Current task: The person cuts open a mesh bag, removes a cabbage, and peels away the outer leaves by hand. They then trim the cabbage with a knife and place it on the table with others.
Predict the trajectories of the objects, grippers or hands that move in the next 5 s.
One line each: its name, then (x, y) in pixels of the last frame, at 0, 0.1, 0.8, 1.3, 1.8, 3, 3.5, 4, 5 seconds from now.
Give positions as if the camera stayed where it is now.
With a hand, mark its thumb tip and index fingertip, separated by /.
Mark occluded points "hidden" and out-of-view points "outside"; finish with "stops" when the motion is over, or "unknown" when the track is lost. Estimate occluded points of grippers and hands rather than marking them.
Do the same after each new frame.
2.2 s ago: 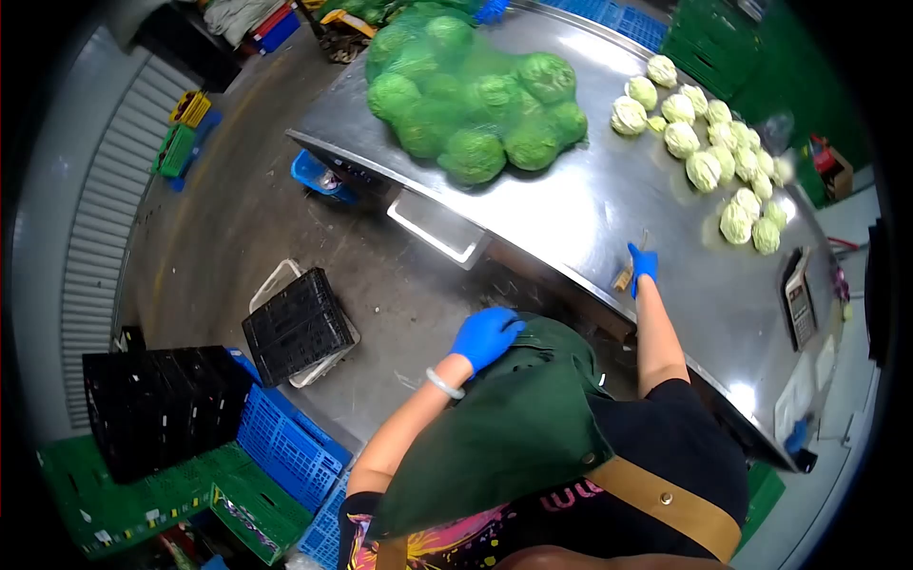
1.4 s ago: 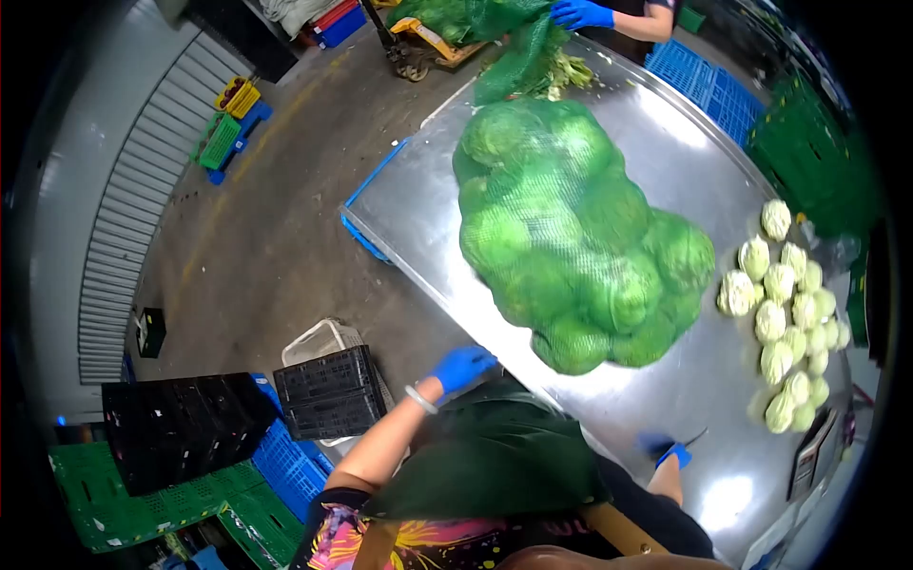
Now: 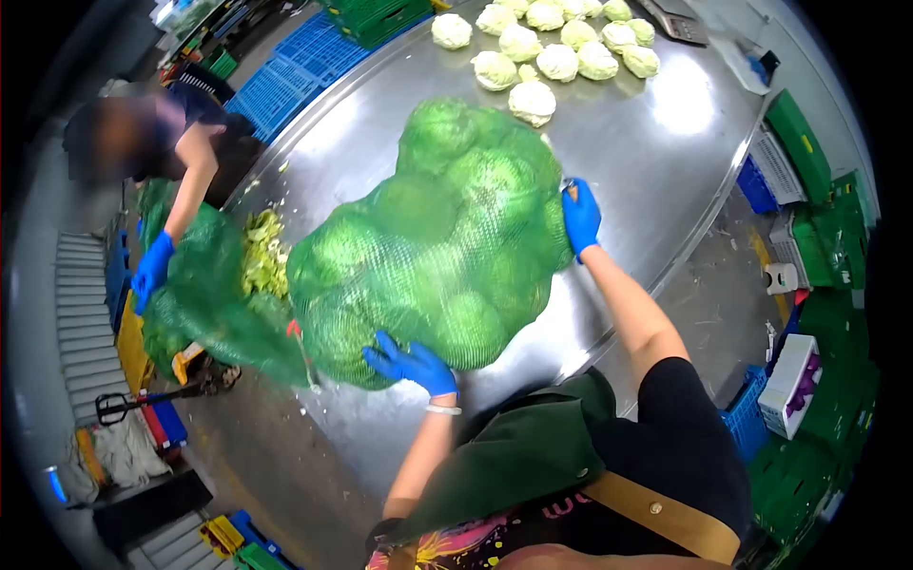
wooden-handled knife: (569, 187) (587, 167) (532, 274) (581, 233) (579, 222) (461, 366) (457, 409) (437, 401) (379, 424)
left hand: (412, 341)/(380, 335) (404, 366)/(374, 352) (402, 311)/(381, 285) (403, 315)/(382, 289) (403, 310)/(384, 285) (429, 296)/(431, 288) (416, 338)/(423, 334) (373, 361)/(376, 357) (333, 413)/(339, 408)
right hand: (568, 190)/(572, 181) (580, 188)/(580, 176) (553, 273)/(538, 267) (602, 234)/(591, 229) (606, 220)/(587, 211) (452, 367)/(452, 369) (449, 415)/(449, 413) (429, 399)/(426, 409) (375, 423)/(376, 433)

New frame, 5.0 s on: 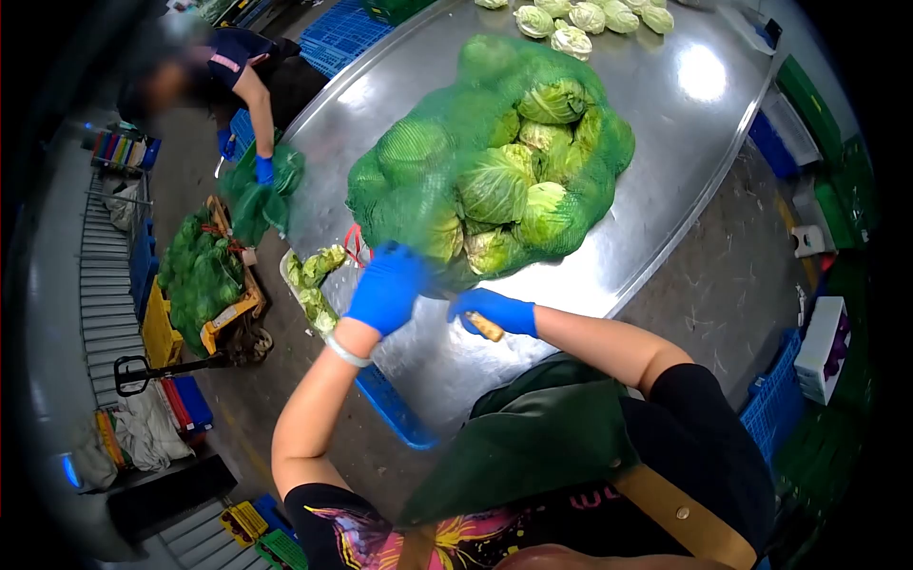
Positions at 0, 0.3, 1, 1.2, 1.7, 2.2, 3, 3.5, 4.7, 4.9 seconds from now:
wooden-handled knife: (459, 309) (434, 331) (462, 224) (459, 219) (469, 346) (474, 350) (467, 344) (464, 341) (441, 343) (438, 308)
large green cabbage: (432, 232) (432, 232) (405, 228) (400, 244) (413, 373) (424, 390) (415, 369) (402, 378) (426, 400) (429, 402)
left hand: (411, 286)/(419, 280) (348, 269)/(357, 261) (388, 222)/(375, 221) (386, 218)/(378, 222) (421, 391)/(403, 387) (473, 384)/(414, 384) (466, 366)/(411, 367) (418, 379)/(397, 363) (430, 406)/(420, 403) (421, 415)/(419, 396)
right hand: (455, 308)/(455, 322) (425, 338)/(427, 344) (460, 246)/(466, 225) (453, 243)/(459, 235) (485, 353)/(445, 327) (497, 358)/(474, 349) (475, 352)/(473, 348) (486, 346)/(486, 346) (449, 352)/(447, 339) (448, 322)/(449, 310)

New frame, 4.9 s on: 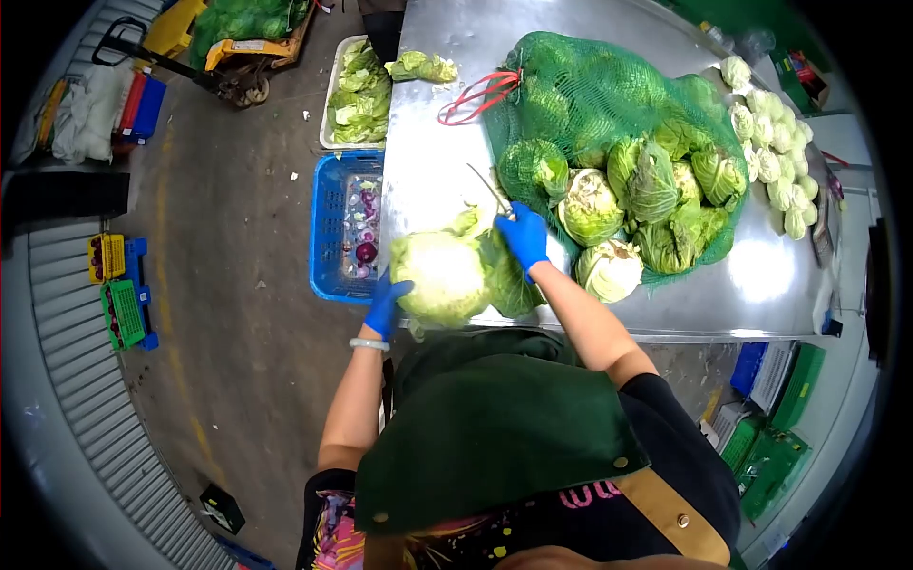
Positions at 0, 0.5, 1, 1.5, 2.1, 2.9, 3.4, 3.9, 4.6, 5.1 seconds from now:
wooden-handled knife: (499, 199) (471, 222) (491, 214) (478, 207) (467, 202) (463, 222) (485, 192) (488, 189) (488, 224) (488, 216)
large green cabbage: (439, 275) (450, 248) (454, 261) (454, 247) (443, 265) (443, 243) (436, 278) (425, 266) (464, 232) (462, 231)
left hand: (405, 277)/(408, 256) (441, 256)/(423, 242) (441, 273)/(420, 241) (383, 213)/(359, 201) (448, 271)/(411, 228) (447, 228)/(407, 214) (423, 306)/(391, 265) (398, 243)/(412, 242) (483, 259)/(438, 199) (490, 254)/(433, 205)
right hand: (498, 218)/(504, 210) (482, 242)/(473, 215) (490, 223)/(493, 204) (470, 238)/(480, 214) (471, 217)/(474, 204) (483, 240)/(474, 215) (481, 214)/(492, 201) (482, 209)/(497, 181) (505, 246)/(501, 220) (498, 226)/(491, 204)

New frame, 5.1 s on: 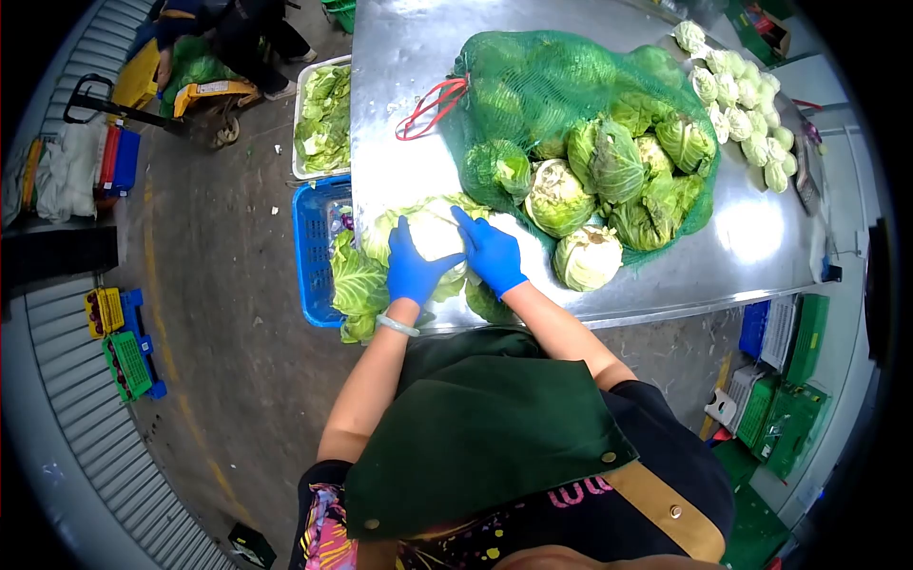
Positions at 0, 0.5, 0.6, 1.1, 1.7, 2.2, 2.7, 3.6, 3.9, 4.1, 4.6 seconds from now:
wooden-handled knife: (454, 224) (488, 228) (481, 221) (492, 225) (490, 228) (488, 230) (476, 255) hidden hidden hidden hidden
large green cabbage: (431, 242) (428, 282) (435, 288) (429, 262) (429, 244) (417, 280) (416, 272) (413, 292) (403, 294) (386, 294) (421, 280)
left hand: (461, 260)/(400, 221) (436, 316)/(381, 272) (429, 319)/(414, 261) (441, 289)/(408, 240) (452, 253)/(401, 224) (422, 305)/(383, 262) (425, 300)/(381, 257) (437, 311)/(384, 274) (410, 307)/(369, 277) (389, 300)/(361, 278) (431, 297)/(389, 253)
right hand: (465, 232)/(455, 211) (479, 237)/(489, 215) (478, 239)/(487, 217) (493, 246)/(492, 221) (469, 247)/(458, 220) (473, 235)/(483, 223) (481, 262)/(481, 258) (409, 298)/(421, 245) (438, 264)/(448, 224) (460, 252)/(475, 210) (469, 229)/(465, 219)

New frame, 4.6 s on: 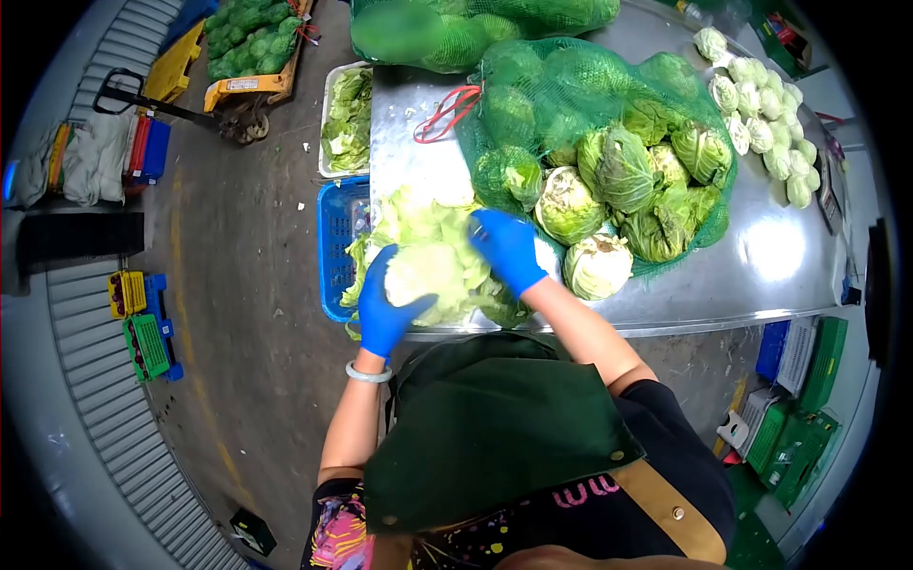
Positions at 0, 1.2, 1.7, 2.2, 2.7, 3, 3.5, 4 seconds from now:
wooden-handled knife: hidden (451, 252) (430, 240) (482, 213) (468, 264) (461, 265) (429, 240) (478, 201)
large green cabbage: (424, 279) (415, 260) (408, 257) (402, 282) (394, 280) (396, 284) (399, 278) (360, 290)
left hand: (432, 296)/(395, 252) (449, 276)/(396, 244) (451, 265)/(397, 241) (426, 313)/(381, 279) (448, 295)/(392, 261) (449, 291)/(391, 257) (444, 297)/(394, 261) (368, 317)/(338, 283)
right hand: (474, 232)/(471, 222) (465, 262)/(447, 244) (466, 254)/(434, 231) (476, 225)/(486, 214) (473, 272)/(472, 263) (469, 276)/(472, 270) (412, 261)/(427, 243) (459, 219)/(478, 189)

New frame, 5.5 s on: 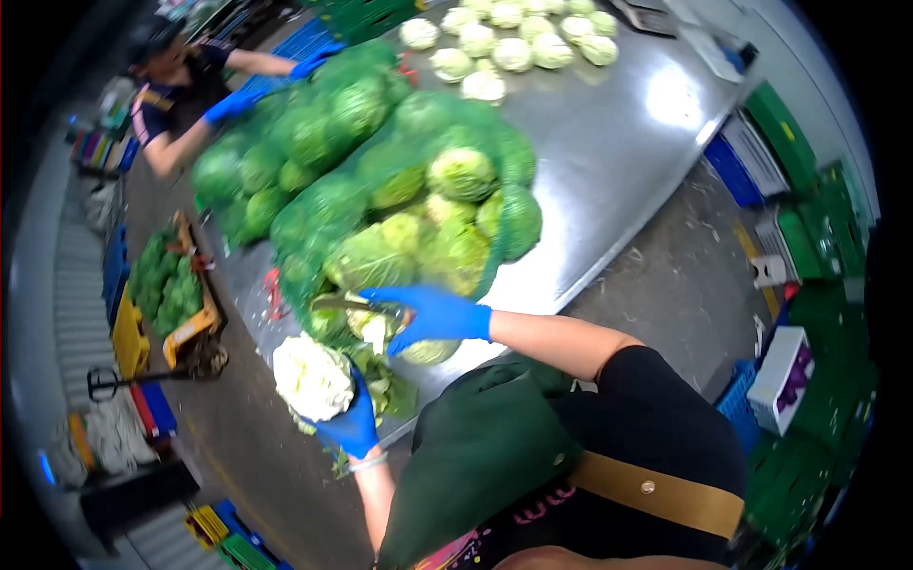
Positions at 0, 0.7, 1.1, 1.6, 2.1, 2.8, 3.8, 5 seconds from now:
wooden-handled knife: (364, 306) (630, 230) (622, 181) (454, 311) (437, 327) (348, 388) hidden (336, 393)
large green cabbage: (314, 376) (613, 189) (570, 138) stops
small pale cabbage: (427, 342) (427, 342) (427, 342) (427, 342) (415, 361) (317, 402) (318, 391) (336, 409)
pile of loose cabbage leaves: (364, 378) (364, 378) (328, 394) (316, 406) (309, 397) stops
left hand: (299, 396)/(306, 363) (433, 359)/(428, 350) (389, 378)/(364, 356) (336, 411)/(322, 398) (380, 403)/(376, 383) (336, 412)/(297, 397) (338, 397)/(298, 378) (338, 413)/(314, 409)
right hand: (391, 347)/(368, 297) (642, 205)/(625, 207) (618, 176)/(602, 161) (450, 328)/(450, 300) (437, 358)/(431, 336) (354, 403)/(349, 396) (348, 380)/(347, 375) (338, 404)/(327, 387)

